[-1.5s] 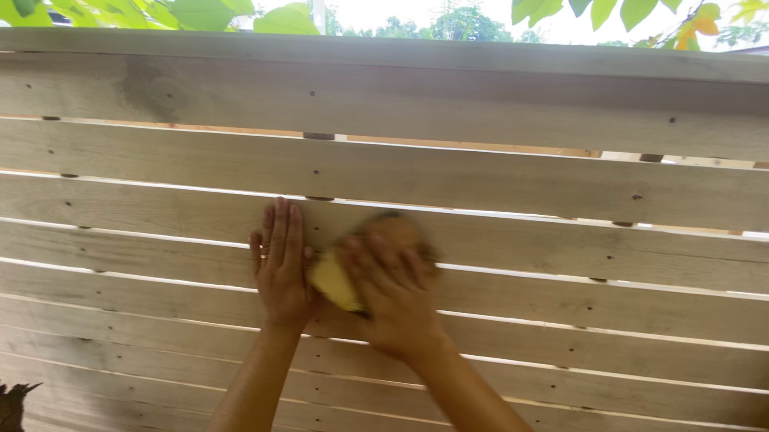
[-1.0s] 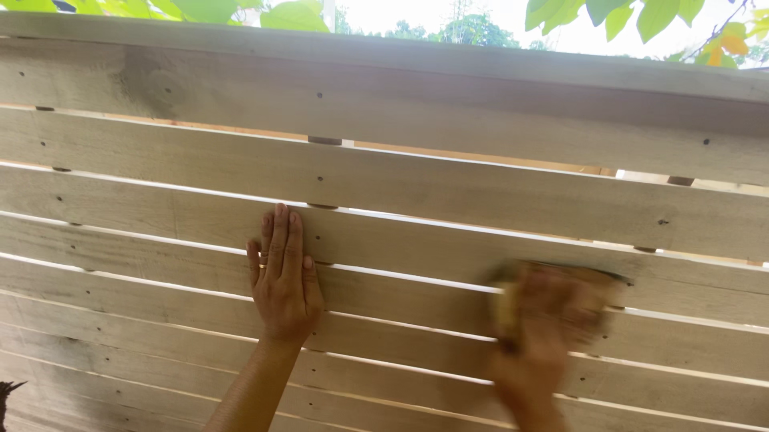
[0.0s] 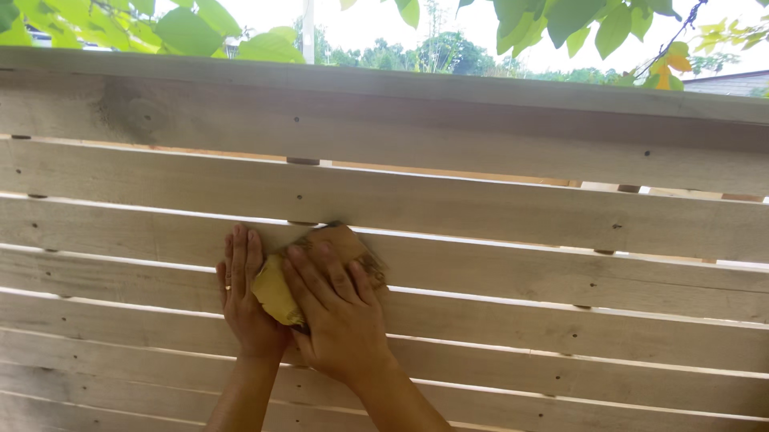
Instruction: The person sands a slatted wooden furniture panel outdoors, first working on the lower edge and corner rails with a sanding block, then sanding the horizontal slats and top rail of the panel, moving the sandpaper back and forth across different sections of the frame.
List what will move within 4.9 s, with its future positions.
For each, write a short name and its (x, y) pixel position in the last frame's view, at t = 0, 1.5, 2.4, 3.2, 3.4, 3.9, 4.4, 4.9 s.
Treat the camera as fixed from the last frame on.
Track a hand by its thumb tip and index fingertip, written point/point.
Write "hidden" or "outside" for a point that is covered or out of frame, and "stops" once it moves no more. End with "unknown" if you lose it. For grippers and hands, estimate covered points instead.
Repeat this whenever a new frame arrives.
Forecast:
folded tan and black sandpaper sheet: (317, 271) (348, 283) (449, 288) (494, 299) (581, 312) (554, 274) (509, 286) (537, 297)
left hand: (275, 272)/(251, 235) (269, 271)/(250, 235) (267, 275)/(250, 236) (273, 275)/(250, 234) (333, 276)/(315, 234) (329, 278)/(314, 239) (435, 295)/(432, 247) (484, 284)/(488, 238)
right hand: (303, 319)/(301, 265) (333, 325)/(335, 269) (440, 328)/(432, 269) (462, 323)/(470, 275) (524, 321)/(556, 286) (516, 299)/(517, 262) (484, 311)/(503, 269) (534, 324)/(554, 278)

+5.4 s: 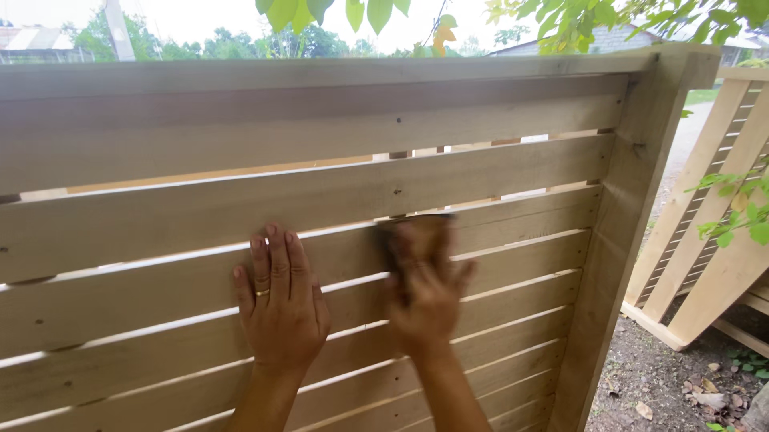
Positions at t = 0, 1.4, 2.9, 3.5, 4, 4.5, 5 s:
folded tan and black sandpaper sheet: (416, 247) (361, 265) (481, 251) (556, 225) (501, 261) (564, 225) (569, 201)
left hand: (311, 278)/(289, 235) (302, 289)/(278, 247) (440, 273)/(440, 227) (436, 261)/(435, 218) stops
right hand: (382, 272)/(394, 233) (348, 293)/(343, 256) (463, 278)/(460, 253) (523, 247)/(541, 216) (502, 274)/(511, 239) (532, 246)/(579, 205) (521, 238)/(584, 199)

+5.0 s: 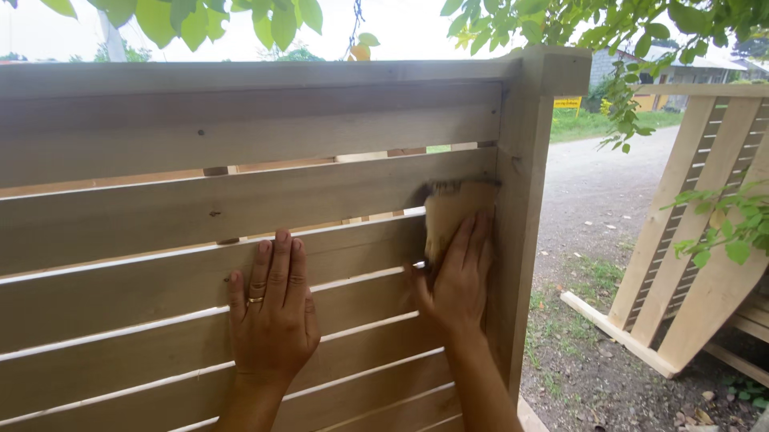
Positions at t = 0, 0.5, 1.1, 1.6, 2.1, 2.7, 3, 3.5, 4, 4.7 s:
folded tan and black sandpaper sheet: (458, 221) (460, 227) (464, 219) (416, 258) (461, 247) (351, 275) (380, 269) (442, 251) (280, 301) outside
left hand: (304, 291)/(297, 243) (303, 289)/(294, 242) (303, 289)/(294, 242) (303, 290)/(294, 242) (304, 291)/(294, 243) (299, 289)/(290, 242) (301, 290)/(292, 244) (299, 291)/(286, 244) (223, 354)/(221, 273) (67, 308)/(14, 259)
right hand: (409, 262)/(472, 218) (441, 261)/(459, 221) (439, 254)/(463, 217) (414, 279)/(423, 239) (433, 276)/(439, 245) (361, 295)/(362, 260) (400, 291)/(405, 254) (418, 276)/(427, 238) (297, 330)/(286, 307) (399, 276)/(424, 238)

